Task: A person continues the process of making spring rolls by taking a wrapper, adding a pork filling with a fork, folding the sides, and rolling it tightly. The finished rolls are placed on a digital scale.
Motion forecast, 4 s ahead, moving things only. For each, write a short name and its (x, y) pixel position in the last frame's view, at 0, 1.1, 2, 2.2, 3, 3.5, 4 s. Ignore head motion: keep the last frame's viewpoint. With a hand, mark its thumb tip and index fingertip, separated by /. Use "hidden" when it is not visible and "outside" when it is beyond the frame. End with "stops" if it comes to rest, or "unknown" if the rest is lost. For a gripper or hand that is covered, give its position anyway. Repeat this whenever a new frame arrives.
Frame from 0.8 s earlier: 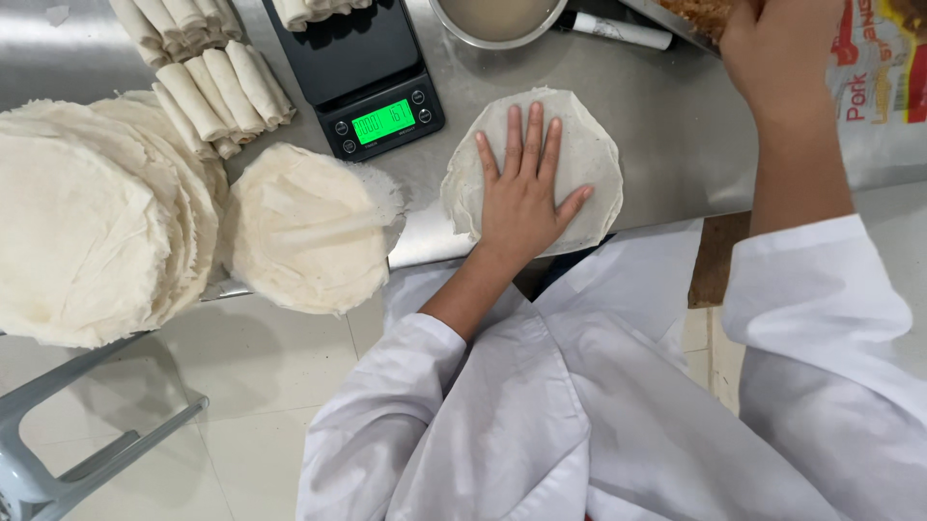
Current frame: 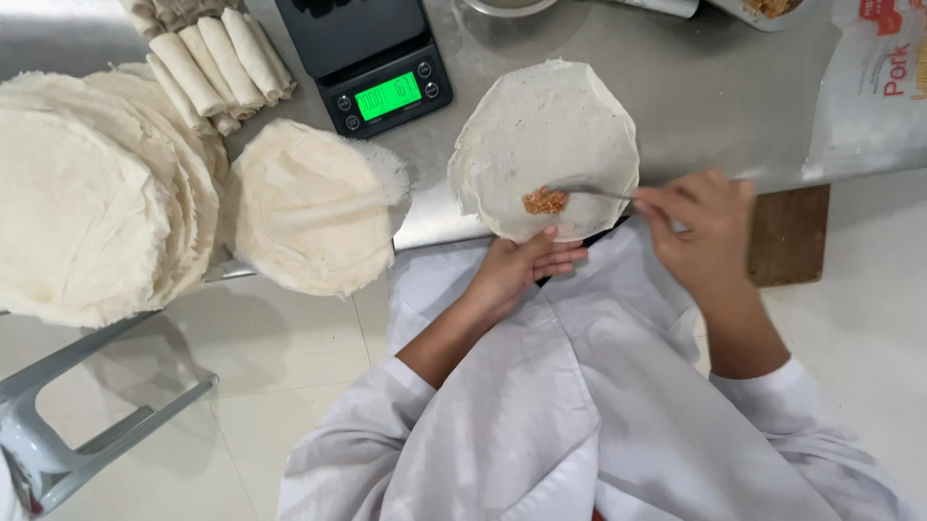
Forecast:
thin round spring roll wrapper: (546, 151) (546, 130) (543, 126) (546, 125) (552, 128) (549, 123) (547, 112)
metal fork: (605, 192) (839, 32) stops
left hand: (555, 230)/(571, 235) (550, 203)/(551, 189) (480, 208)/(482, 191) (500, 198)/(503, 185) (540, 199)/(558, 206) (535, 194)/(544, 159) (541, 174)/(547, 167)
right hand: (639, 201)/(634, 200) (576, 199)/(571, 190) (559, 181)/(535, 175) (558, 184)/(522, 185) (569, 192)/(563, 173) (566, 187)/(557, 176) (566, 156)/(558, 154)

